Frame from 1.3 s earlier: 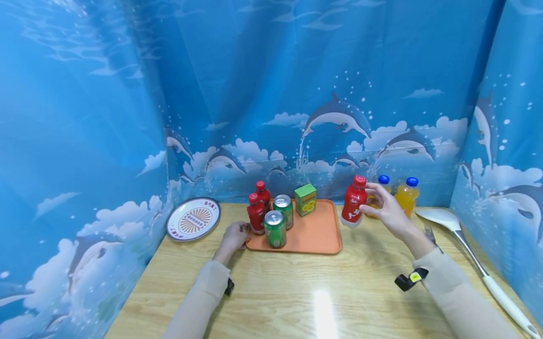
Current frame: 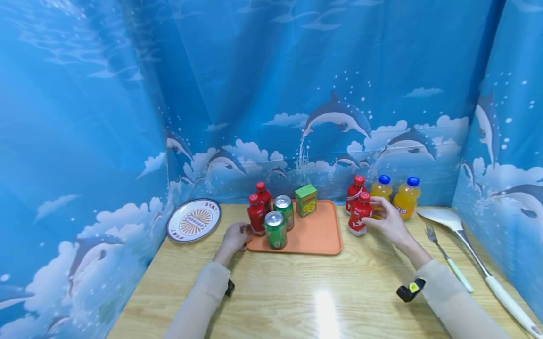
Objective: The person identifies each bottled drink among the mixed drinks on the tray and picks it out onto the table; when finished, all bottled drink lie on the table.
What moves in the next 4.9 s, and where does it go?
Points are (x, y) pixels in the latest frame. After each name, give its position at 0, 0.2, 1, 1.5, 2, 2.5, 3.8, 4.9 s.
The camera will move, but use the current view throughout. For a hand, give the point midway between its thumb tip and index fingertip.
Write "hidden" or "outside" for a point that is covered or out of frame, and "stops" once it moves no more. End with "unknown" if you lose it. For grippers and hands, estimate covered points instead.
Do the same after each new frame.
right hand: (365, 208) (366, 209) (357, 197) (298, 191) (279, 191) (268, 191) (261, 192) (260, 187)

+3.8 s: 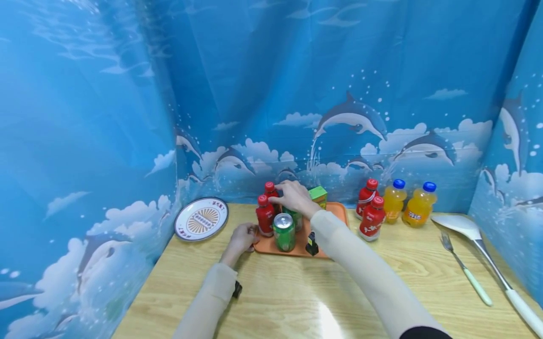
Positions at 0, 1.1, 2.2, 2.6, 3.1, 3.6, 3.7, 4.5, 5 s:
red drink bottle: (271, 195) (271, 193) (271, 182) (275, 178) (279, 181) (283, 187) (284, 188) (298, 192) (337, 173)
right hand: (270, 193) (269, 188) (269, 171) (274, 166) (278, 167) (282, 171) (283, 172) (300, 172) (343, 153)

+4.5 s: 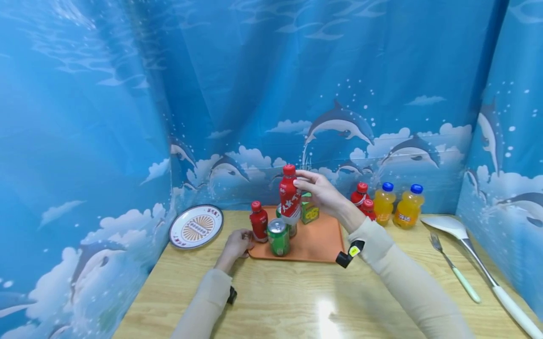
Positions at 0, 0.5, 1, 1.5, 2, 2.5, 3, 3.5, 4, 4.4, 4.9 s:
red drink bottle: (290, 195) (327, 176) (368, 165) (394, 176) (398, 193) (392, 207) (390, 217) (388, 222) stops
right hand: (292, 176) (332, 157) (374, 147) (400, 157) (406, 177) (399, 192) (396, 203) (394, 208) (397, 210) (400, 209) (372, 197)

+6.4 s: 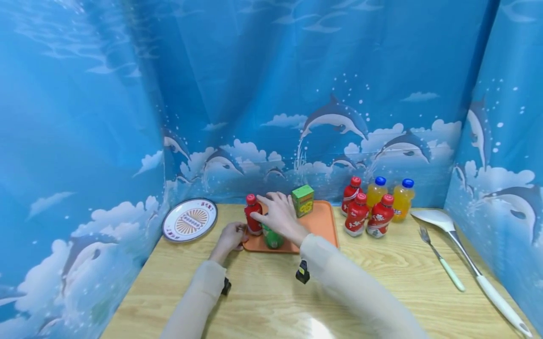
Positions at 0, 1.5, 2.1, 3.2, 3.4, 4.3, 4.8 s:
red drink bottle: (254, 215) (254, 212) (252, 211) (252, 195) (254, 194) (260, 195) (269, 197)
right hand: (253, 205) (251, 202) (250, 207) (249, 189) (251, 186) (259, 184) (271, 184)

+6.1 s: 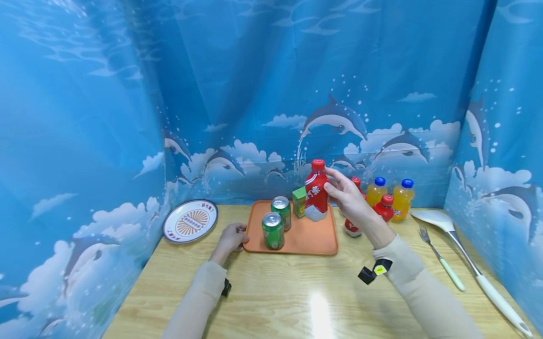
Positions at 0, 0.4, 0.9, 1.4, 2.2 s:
red drink bottle: (316, 191) (345, 190) (382, 193) (411, 200) (417, 213)
right hand: (323, 175) (353, 175) (391, 179) (421, 187) (424, 201)

